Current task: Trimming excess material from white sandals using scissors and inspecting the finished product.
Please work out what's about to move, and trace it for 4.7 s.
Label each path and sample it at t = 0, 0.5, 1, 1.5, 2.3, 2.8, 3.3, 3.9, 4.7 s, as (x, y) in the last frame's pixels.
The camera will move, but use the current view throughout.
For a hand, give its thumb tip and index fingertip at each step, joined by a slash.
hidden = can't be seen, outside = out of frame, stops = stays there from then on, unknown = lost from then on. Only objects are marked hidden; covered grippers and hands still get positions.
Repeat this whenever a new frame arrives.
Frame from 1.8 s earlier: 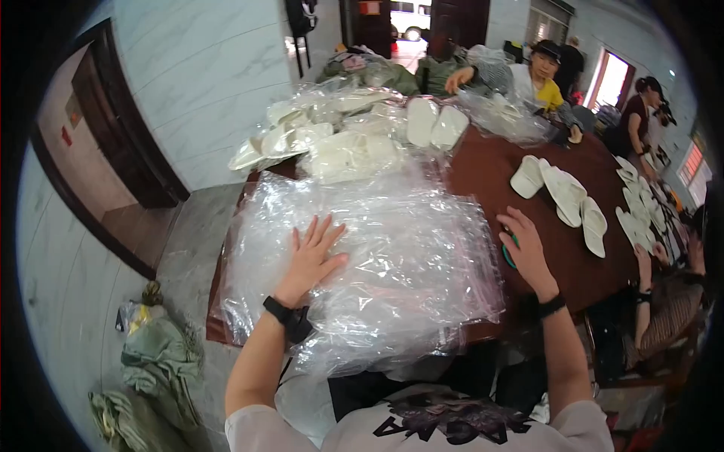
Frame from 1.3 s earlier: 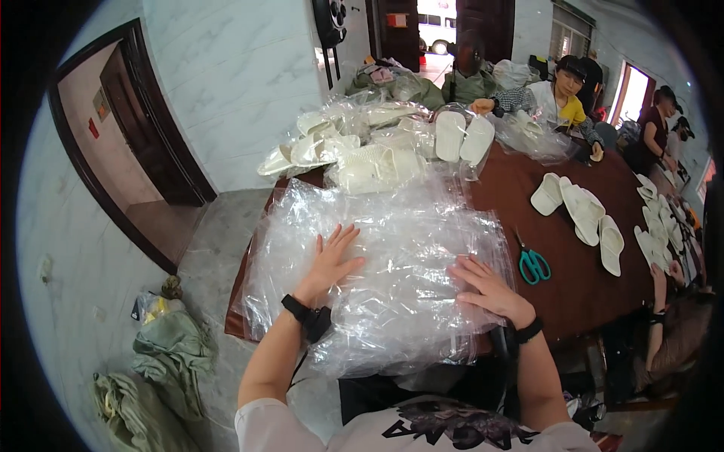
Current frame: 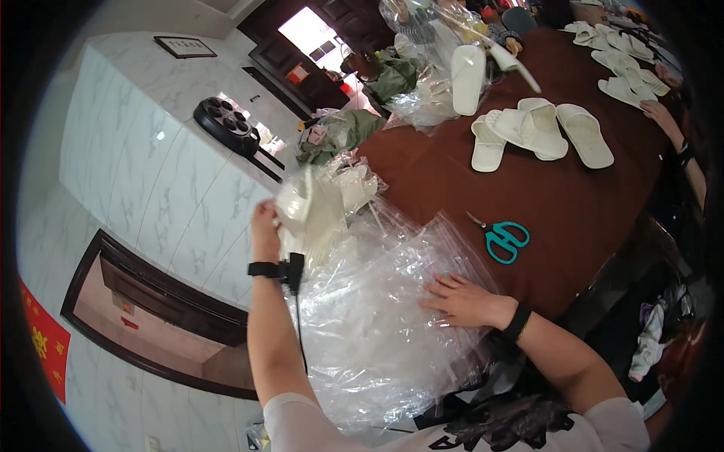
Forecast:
pair of white sandals: (311, 215) (406, 296) (406, 296) (406, 296) (410, 307) (398, 328) (417, 275) (391, 311) (464, 273)
clear plastic bag: (313, 217) (394, 290) (394, 290) (400, 290) (386, 313) (384, 327) (392, 294) (357, 341) (357, 341)
left hand: (273, 204)/(275, 200) (270, 270)/(275, 255) (374, 345)/(351, 322) (378, 342)/(353, 320) (376, 340)/(352, 319) (363, 341)/(355, 329) (334, 342)/(329, 330) (280, 356)/(275, 340) (368, 354)/(346, 332)
right hand: (441, 325)/(423, 303) (440, 322)/(421, 298) (452, 319)/(436, 300) (470, 209)/(472, 206) (438, 252)/(439, 245) (446, 269)/(443, 259) (489, 220)/(482, 208) (442, 281)/(443, 268) (529, 213)/(523, 205)

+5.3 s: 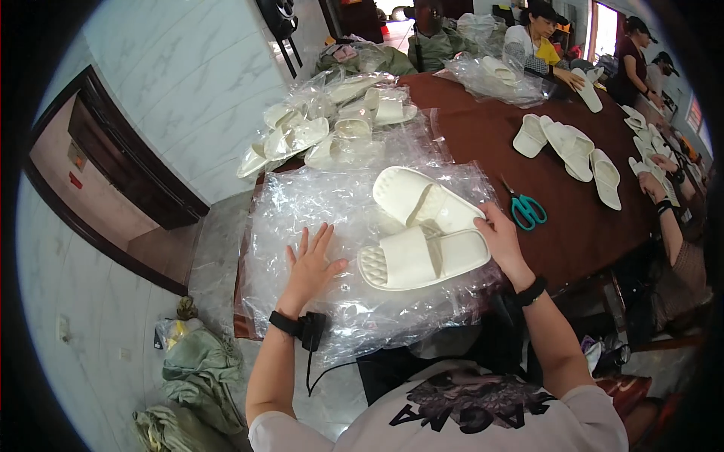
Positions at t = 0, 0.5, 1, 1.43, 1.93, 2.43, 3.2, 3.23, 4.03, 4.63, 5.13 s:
teal-handled scissors: (524, 208) (524, 208) (515, 216) (503, 217) (485, 223) (494, 222) (478, 225) (476, 224) (461, 229) (486, 239) (532, 228)
pair of white sandals: (425, 231) (434, 230) (432, 242) (432, 244) (437, 245) (436, 247) (433, 252) (434, 252) (433, 252) (436, 248) (448, 245)
left hand: (346, 262)/(331, 229) (386, 232)/(389, 224) (425, 251)/(413, 245) (433, 269)/(430, 256) (439, 254)/(436, 249) (442, 263)/(437, 256) (412, 224)/(414, 228) (412, 224)/(413, 228) (416, 228)/(416, 229) (413, 224)/(415, 225) (406, 222)/(412, 224)
right hand: (475, 222)/(478, 212) (493, 210)/(490, 205) (522, 223)/(524, 208) (502, 228)/(500, 197) (487, 243)/(483, 209) (495, 241)/(493, 208) (481, 246)/(475, 212) (479, 245)/(472, 212) (468, 245)/(464, 218) (488, 256)/(487, 226) (528, 233)/(531, 220)

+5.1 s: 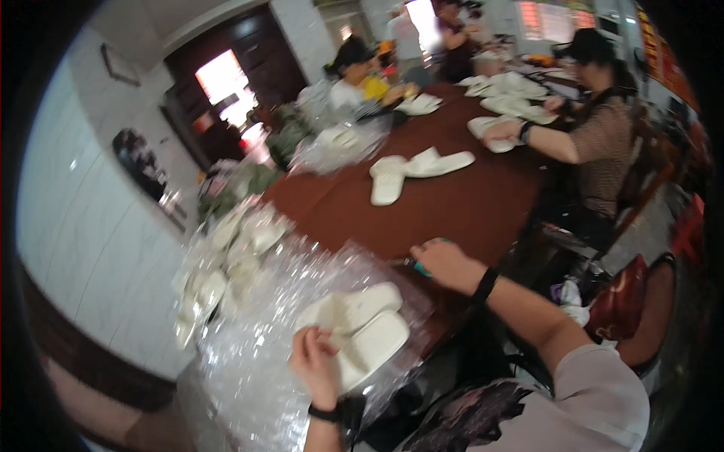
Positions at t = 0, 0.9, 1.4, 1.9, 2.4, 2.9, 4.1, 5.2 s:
teal-handled scissors: (416, 264) (429, 249) stops
pair of white sandals: (353, 330) (335, 334) (327, 342) (327, 342) (335, 335) (336, 319) (360, 243) (428, 161)
left hand: (308, 336)/(315, 333) (146, 450)/(144, 435) outside (183, 421)/(185, 417) (184, 406)/(170, 394) (255, 356)/(255, 342) (301, 329)/(296, 317) (185, 300)/(190, 297)
right hand: (418, 269)/(413, 258) (367, 356)/(352, 325) (385, 342)/(363, 319) (387, 341)/(374, 311) (374, 334)/(351, 315) (355, 327)/(337, 299) (367, 248)/(361, 235) unknown

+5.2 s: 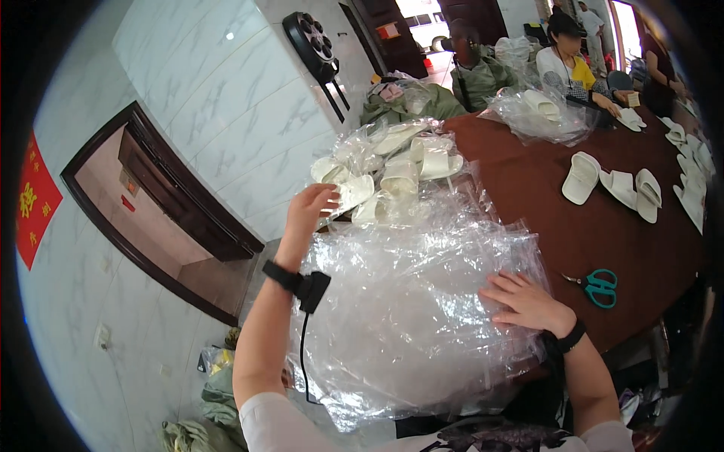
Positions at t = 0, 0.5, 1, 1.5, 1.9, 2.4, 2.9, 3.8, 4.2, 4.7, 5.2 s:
pair of white sandals: (345, 194) (336, 184) (344, 156) (437, 318) (436, 311) (442, 310) (445, 311) (441, 308) (431, 303) (451, 311) (450, 311)
clear plastic bag: (345, 190) (339, 173) (323, 144) (457, 305) (473, 302) (469, 311) (471, 309) (469, 304) (460, 301) (464, 305) (465, 313)
left hand: (332, 190)/(337, 188) (341, 165)/(343, 166) (235, 93)/(251, 84) (412, 281)/(416, 261) (394, 290)/(395, 274) (400, 292)/(394, 272) (394, 291)/(395, 275) (396, 296)/(394, 274) (375, 287)/(379, 275) (367, 287)/(373, 288) (384, 289)/(389, 286)

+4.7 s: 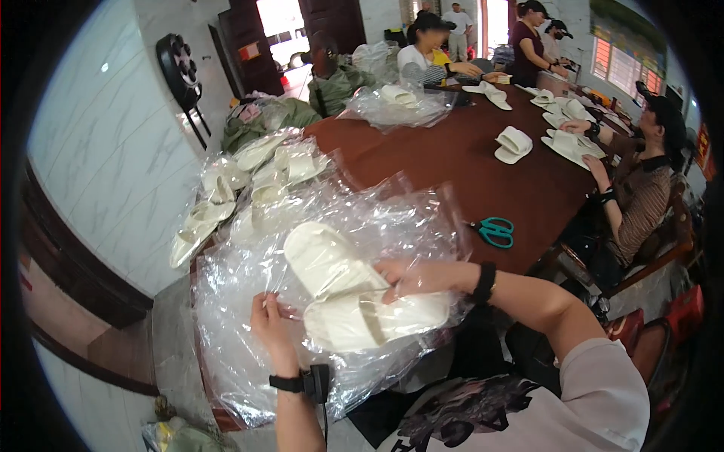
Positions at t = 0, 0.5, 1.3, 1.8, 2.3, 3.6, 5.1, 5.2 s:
pair of white sandals: (356, 294) (356, 293) (413, 267) (500, 168) (477, 141) stops
pair of white sandals: (262, 210) (262, 210) (262, 210) (262, 210) (262, 210) (267, 204) (388, 293) (386, 291)
clear plastic bag: (368, 282) (372, 289) (355, 277) (362, 273) (299, 319) stops
clear plastic bag: (283, 203) (283, 203) (283, 203) (283, 203) (283, 203) (288, 199) (399, 270) (397, 268)
left hand: (268, 295)/(274, 295) (285, 290)/(289, 287) (266, 297)/(272, 296) (263, 295)/(271, 296) (258, 291)/(264, 285) (296, 198)/(276, 180) (299, 190)/(298, 180) (298, 212)/(296, 199)
right hand: (383, 304)/(369, 283) (381, 313)/(362, 280) (455, 271)/(437, 254) (527, 181)/(518, 171) (416, 284)/(394, 251) (417, 305)/(397, 278) (418, 274)/(396, 262) (425, 264)/(401, 259)

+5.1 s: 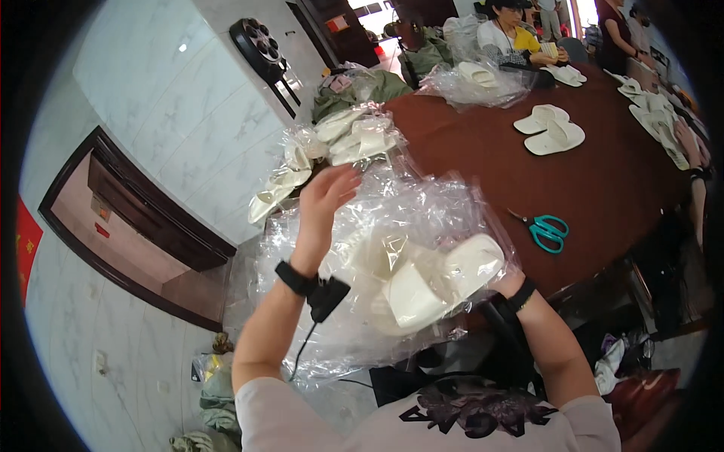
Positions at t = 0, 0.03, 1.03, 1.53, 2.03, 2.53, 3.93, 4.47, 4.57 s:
pair of white sandals: (419, 275) (421, 273) (431, 277) (431, 278) (421, 256) (415, 255) (406, 271) (414, 278) (413, 281)
clear plastic bag: (421, 255) (423, 252) (433, 262) (432, 270) (421, 253) (417, 253) (372, 264) stops
left hand: (340, 172)/(345, 161) (341, 190)/(345, 178) (368, 260)/(358, 247) (359, 258)/(355, 244) (344, 251)/(341, 238) (336, 255)/(344, 250) (357, 246)/(361, 235) (365, 247)/(367, 241) (366, 251)/(368, 246)
right hand: (458, 262)/(442, 246) (467, 254)/(447, 244) (489, 253)/(486, 243) (471, 273)/(468, 258) (469, 254)/(460, 238) (465, 259)/(461, 244) (450, 288)/(438, 267) (447, 308)/(437, 281) (448, 315)/(439, 287)

